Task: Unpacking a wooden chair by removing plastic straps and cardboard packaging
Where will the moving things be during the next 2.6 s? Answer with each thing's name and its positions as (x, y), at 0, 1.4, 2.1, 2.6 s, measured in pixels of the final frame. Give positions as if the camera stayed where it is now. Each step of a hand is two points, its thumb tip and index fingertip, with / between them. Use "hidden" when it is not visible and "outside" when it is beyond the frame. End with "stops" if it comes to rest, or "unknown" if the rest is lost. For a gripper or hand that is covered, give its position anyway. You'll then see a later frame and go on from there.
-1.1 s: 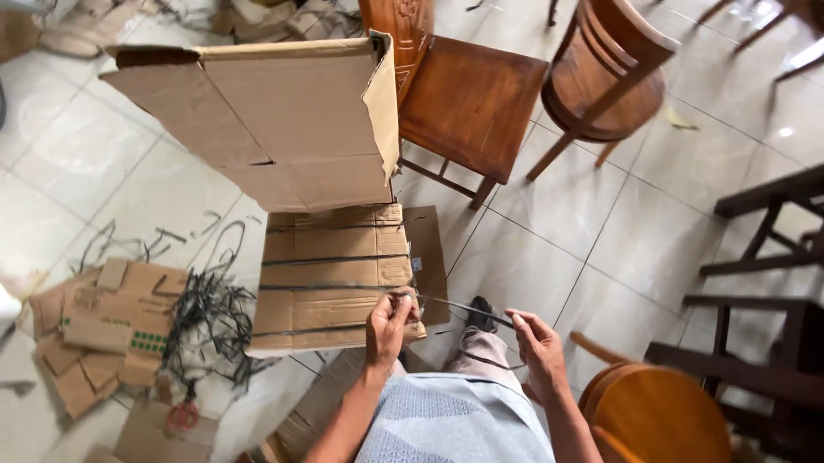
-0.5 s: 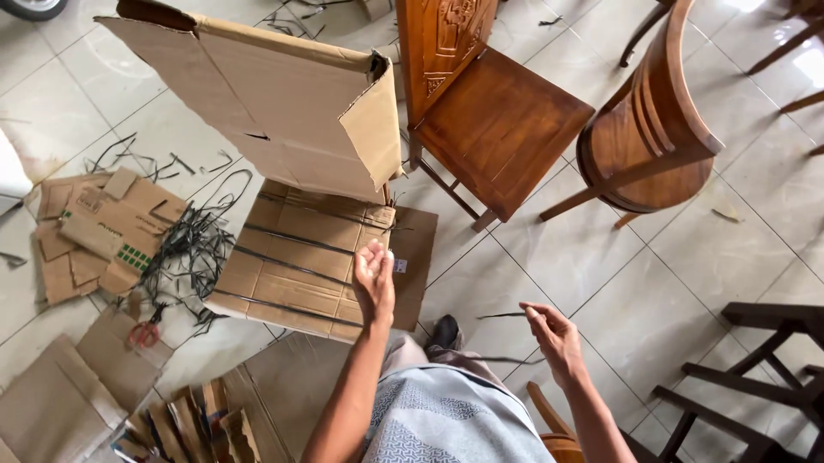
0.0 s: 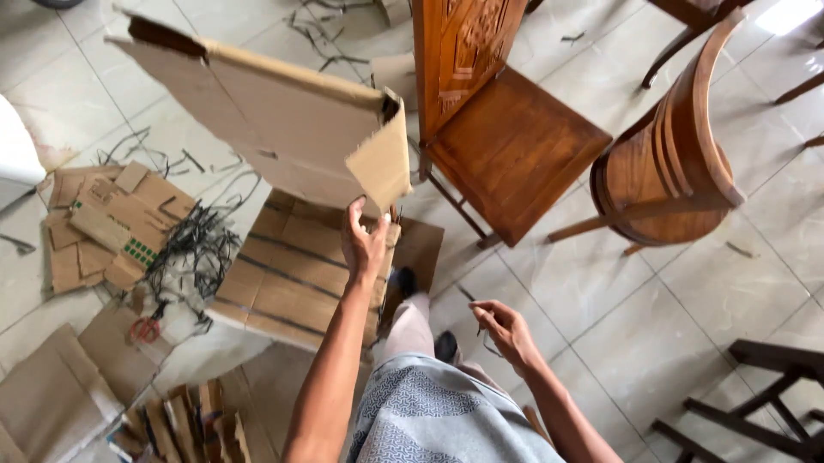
folded cardboard backrest cover: (283, 122) (302, 149) (305, 146) (292, 130)
left hand: (386, 215)/(365, 199) (429, 188)/(424, 176) (398, 198)/(413, 187) (360, 181)/(358, 180)
right hand: (474, 310)/(469, 303) (433, 189)/(428, 192) (437, 197)/(426, 199) (420, 167)/(416, 159)

